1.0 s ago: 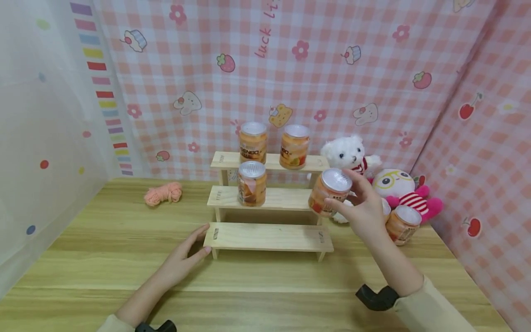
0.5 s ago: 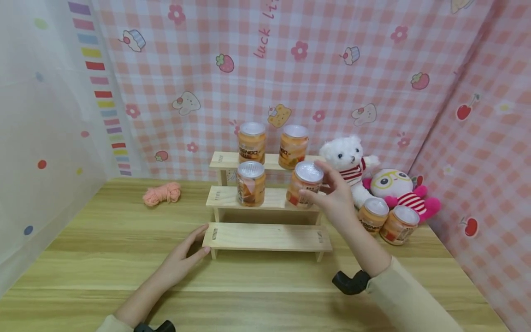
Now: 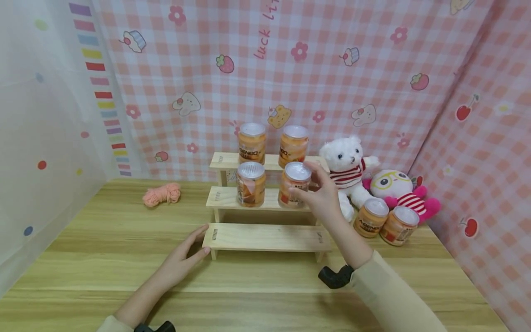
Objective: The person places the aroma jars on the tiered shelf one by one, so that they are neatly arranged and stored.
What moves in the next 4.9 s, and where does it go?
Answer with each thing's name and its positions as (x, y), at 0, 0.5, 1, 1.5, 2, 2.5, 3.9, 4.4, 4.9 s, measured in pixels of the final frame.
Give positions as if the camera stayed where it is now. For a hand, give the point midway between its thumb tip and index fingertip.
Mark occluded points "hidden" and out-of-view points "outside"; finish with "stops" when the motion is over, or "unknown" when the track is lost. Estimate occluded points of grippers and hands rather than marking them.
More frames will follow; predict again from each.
right hand: (294, 175) (292, 174) (295, 175) (312, 185) (344, 195) (379, 205) (398, 213) stops

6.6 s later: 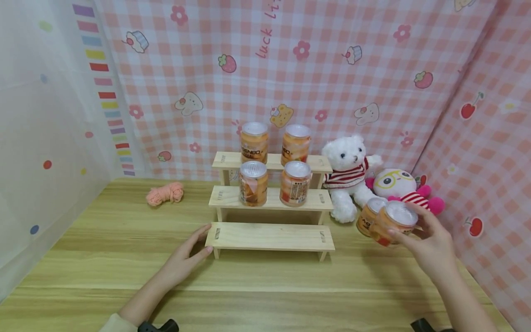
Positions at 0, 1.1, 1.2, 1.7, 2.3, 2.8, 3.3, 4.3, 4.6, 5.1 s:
orange aroma jar with clear lid: (393, 224) (313, 223) (304, 223) (274, 224) (256, 226) stops
right hand: (390, 213) (312, 214) (303, 214) (272, 217) (254, 217) (250, 215) (250, 215) (306, 218) (332, 213) (361, 210)

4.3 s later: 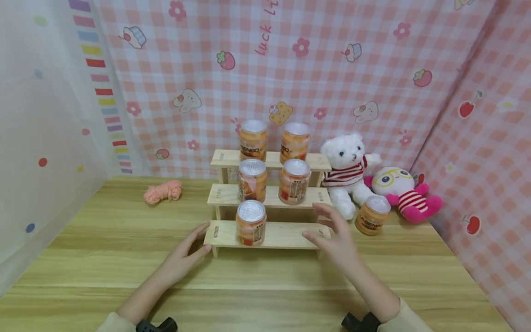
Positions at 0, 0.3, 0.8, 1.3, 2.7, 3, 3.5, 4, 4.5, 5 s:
orange aroma jar with clear lid: (372, 215) (372, 215) (372, 215) (372, 215) (372, 215) (372, 215) (375, 220) (373, 218) (356, 214) (329, 217)
right hand: (305, 216) (331, 212) (360, 208) (371, 206) (370, 205) (370, 206) (373, 208) (371, 207) (356, 207) (329, 209)

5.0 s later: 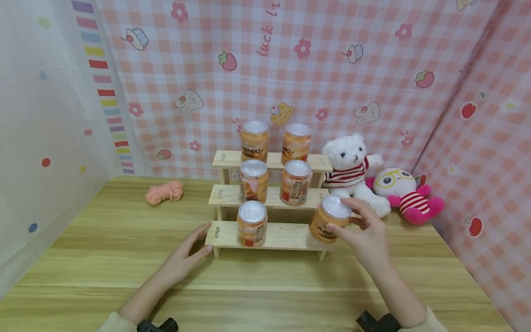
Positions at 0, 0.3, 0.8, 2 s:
orange aroma jar with clear lid: (330, 219) (316, 221) (302, 224) hidden
right hand: (331, 210) (316, 213) (302, 216) unknown

